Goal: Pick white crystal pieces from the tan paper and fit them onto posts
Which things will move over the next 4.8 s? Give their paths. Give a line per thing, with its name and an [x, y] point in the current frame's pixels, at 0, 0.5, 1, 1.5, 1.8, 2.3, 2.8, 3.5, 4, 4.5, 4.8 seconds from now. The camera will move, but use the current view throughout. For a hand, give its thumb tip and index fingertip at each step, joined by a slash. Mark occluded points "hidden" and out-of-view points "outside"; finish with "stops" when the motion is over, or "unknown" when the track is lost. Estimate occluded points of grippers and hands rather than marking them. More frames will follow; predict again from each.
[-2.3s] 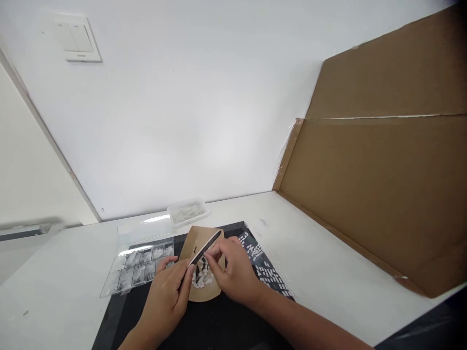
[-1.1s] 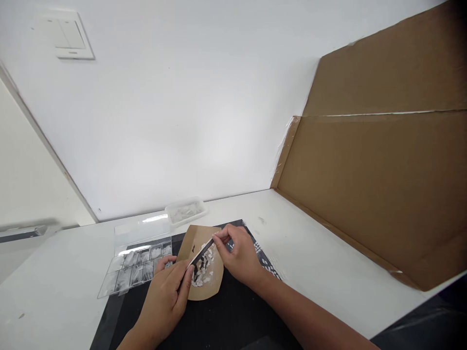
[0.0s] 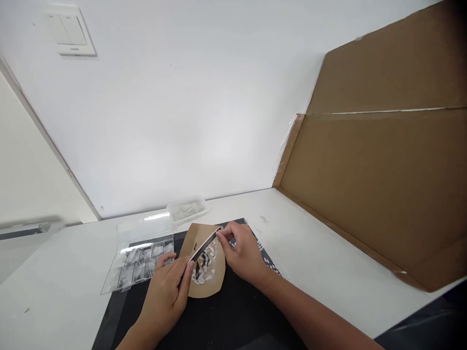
black curved nail file: [201, 249] [200, 250] [202, 249] [204, 248] [202, 249] [201, 250] [202, 248] [201, 246] [198, 241] [187, 239] [189, 252]
clear artificial nail tip: [217, 233] [216, 234] [216, 234] [207, 247] [216, 234] [219, 231] [211, 241] [211, 242] [214, 239] [211, 246] [208, 247]
left hand: [191, 267]/[197, 268] [191, 268]/[198, 266] [191, 268]/[198, 267] [192, 268]/[199, 265] [192, 269]/[198, 265] [191, 268]/[197, 268] [191, 267]/[198, 263] [191, 264]/[195, 269] [188, 266]/[189, 253] [183, 260]/[187, 246] [190, 267]/[196, 252]
right hand: [219, 234]/[222, 240] [218, 235]/[221, 242] [218, 236]/[221, 243] [210, 249]/[213, 254] [218, 236]/[221, 242] [221, 232]/[224, 238] [215, 244]/[217, 250] [216, 243]/[217, 249] [217, 242]/[217, 243] [214, 245]/[216, 246] [212, 248]/[210, 247]

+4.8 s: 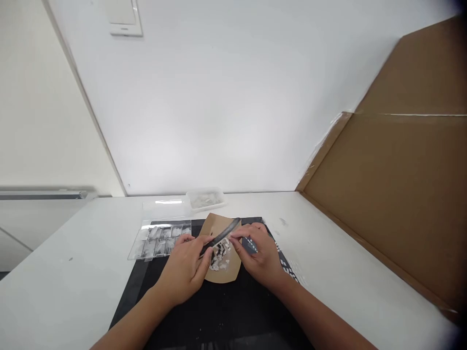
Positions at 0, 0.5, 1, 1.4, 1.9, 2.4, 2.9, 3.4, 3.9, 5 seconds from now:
black curved nail file: [220, 237] [218, 235] [220, 238] [219, 239] [218, 242] [216, 235] [218, 236] [217, 249] stops
clear artificial nail tip: [229, 236] [244, 229] [262, 237] [291, 251] [300, 252] [246, 237] [223, 239] [232, 231] [223, 225] [151, 225]
left hand: [210, 252]/[216, 240] [207, 249]/[212, 239] [211, 253]/[214, 241] [210, 256]/[216, 240] [211, 258]/[217, 242] [209, 253]/[214, 237] [211, 254]/[216, 238] [203, 242]/[209, 237] [214, 270]/[241, 262] [217, 288]/[210, 288]
right hand: [233, 239]/[232, 237] [246, 230]/[238, 232] [261, 231]/[246, 238] [292, 248]/[275, 259] [304, 248]/[283, 258] [249, 237]/[248, 244] [228, 240]/[232, 246] [235, 231]/[234, 231] [223, 226]/[223, 225] [153, 235]/[154, 228]

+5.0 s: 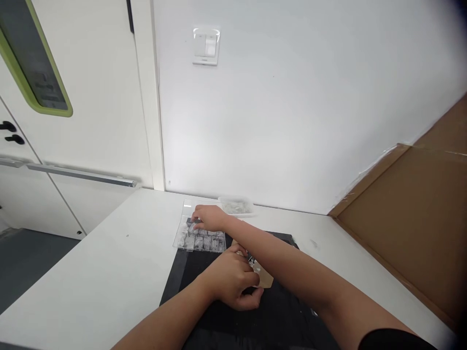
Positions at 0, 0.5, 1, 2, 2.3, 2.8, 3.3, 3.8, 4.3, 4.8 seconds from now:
clear artificial nail tip: hidden hidden hidden [187, 223] [190, 222] [248, 232] [271, 263] [274, 276] [264, 261] [261, 257]
left hand: [257, 289]/[250, 288] [255, 281]/[244, 284] [256, 284]/[245, 283] [259, 293]/[243, 284] [257, 297]/[246, 283] [248, 264]/[251, 259] [257, 265]/[268, 255] [259, 270]/[274, 274] [251, 261]/[264, 261] [250, 257]/[262, 255]
right hand: [194, 229]/[193, 223] [194, 227]/[196, 227] [194, 230]/[194, 229] [191, 227]/[188, 225] [190, 226]/[191, 223] [248, 231]/[247, 230] [275, 262]/[280, 266] [278, 285]/[278, 280] [282, 248]/[275, 245] [280, 249]/[273, 249]

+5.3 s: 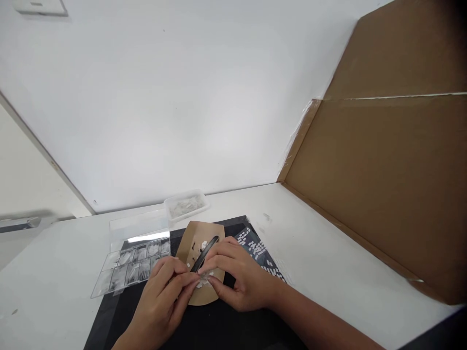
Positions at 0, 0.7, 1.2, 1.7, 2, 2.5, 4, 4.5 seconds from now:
clear artificial nail tip: [204, 277] [203, 279] [202, 283] [205, 290] [205, 290] [201, 287] [203, 294] [208, 253]
left hand: [189, 280]/[198, 277] [190, 283]/[199, 280] [192, 287]/[202, 287] [195, 293]/[202, 295] [195, 293]/[203, 293] unknown
right hand: [211, 282]/[200, 274] [204, 278]/[209, 275] [209, 285]/[209, 289] [212, 293]/[217, 300] [212, 292]/[216, 300] [208, 290]/[215, 299] [203, 308]/[207, 295] [210, 254]/[209, 252]

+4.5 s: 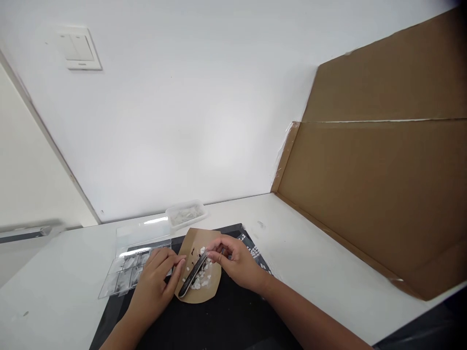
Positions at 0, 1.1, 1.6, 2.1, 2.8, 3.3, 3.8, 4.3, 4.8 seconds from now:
clear artificial nail tip: [207, 253] hidden [221, 232] [217, 240] [206, 257] [214, 246] [212, 245] [208, 253] [207, 257]
left hand: [181, 264]/[186, 261] [180, 260]/[181, 258] [170, 258]/[179, 247] [172, 261]/[180, 251] [167, 262]/[175, 260] [176, 264]/[180, 255] [182, 267]/[182, 260] [189, 275]/[189, 266] [198, 295]/[202, 282]

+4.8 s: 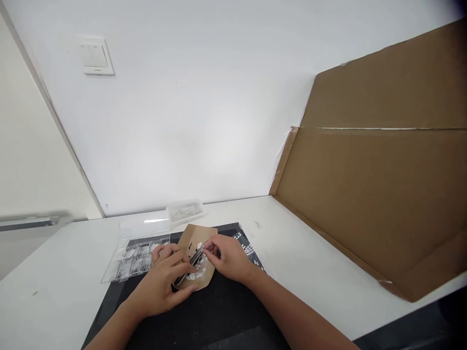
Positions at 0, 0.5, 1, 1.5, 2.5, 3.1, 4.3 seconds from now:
black curved nail file: [191, 264] [192, 260] [192, 259] [192, 260] [191, 252] stops
clear artificial nail tip: [203, 250] [203, 250] [202, 250] [201, 253] [207, 243] [208, 238] [202, 244]
left hand: [192, 283]/[197, 272] [190, 279]/[196, 275] [187, 271]/[192, 268] [187, 269]/[192, 259] [182, 254]/[189, 249] [184, 256]/[190, 251] [182, 258]/[189, 250]
right hand: [206, 250]/[205, 250] [205, 251]/[207, 253] [207, 251]/[208, 254] [205, 253]/[207, 256] [208, 243]/[211, 247] [210, 240]/[213, 245] [206, 242]/[209, 248]

